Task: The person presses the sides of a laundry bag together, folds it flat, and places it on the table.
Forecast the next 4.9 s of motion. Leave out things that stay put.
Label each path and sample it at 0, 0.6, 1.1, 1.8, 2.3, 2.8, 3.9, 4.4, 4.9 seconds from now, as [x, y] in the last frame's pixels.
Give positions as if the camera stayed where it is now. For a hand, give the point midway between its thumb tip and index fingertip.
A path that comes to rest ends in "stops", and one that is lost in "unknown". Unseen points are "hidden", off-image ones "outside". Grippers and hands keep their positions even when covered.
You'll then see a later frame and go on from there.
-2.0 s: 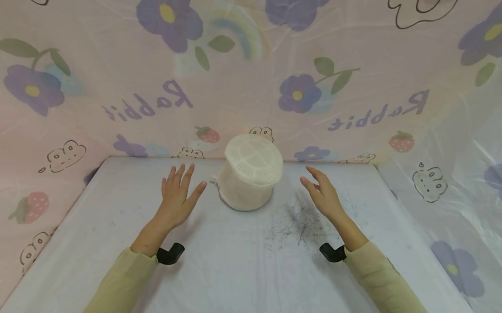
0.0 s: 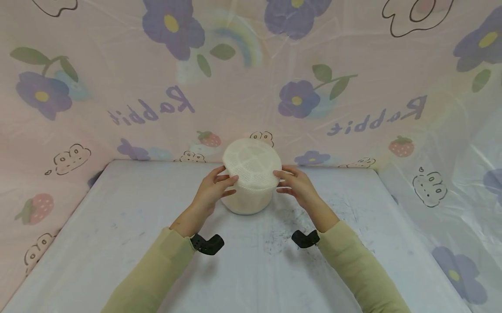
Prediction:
white mesh laundry bag: [251, 176] [250, 179] [250, 189] [250, 195] stops
left hand: [233, 172] [230, 174] [227, 175] [224, 178] [223, 181] [221, 190] [225, 191] [223, 186] [224, 185]
right hand: [279, 168] [277, 173] [280, 187] [277, 201] [286, 197] [289, 178] [281, 178] [281, 184] [280, 192]

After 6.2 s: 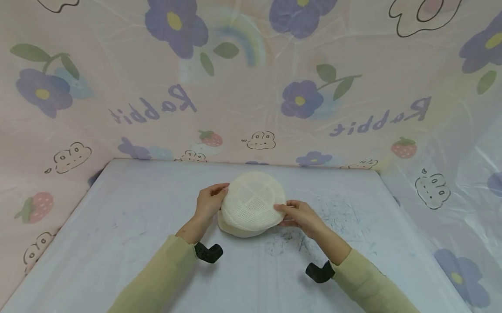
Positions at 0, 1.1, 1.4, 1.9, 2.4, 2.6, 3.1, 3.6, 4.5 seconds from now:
left hand: [229, 187] [225, 184] [229, 185] [247, 186] [254, 195] [258, 199] [259, 205] [258, 206] unknown
right hand: [278, 207] [291, 196] [291, 194] [286, 189] [277, 189] [274, 192] [269, 194] unknown

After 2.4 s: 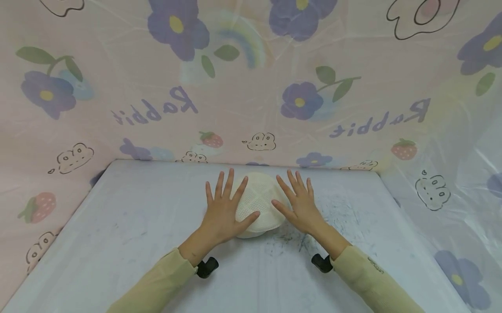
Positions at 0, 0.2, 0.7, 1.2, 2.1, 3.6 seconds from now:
left hand: [254, 195] [258, 199] [259, 206] [258, 207] unknown

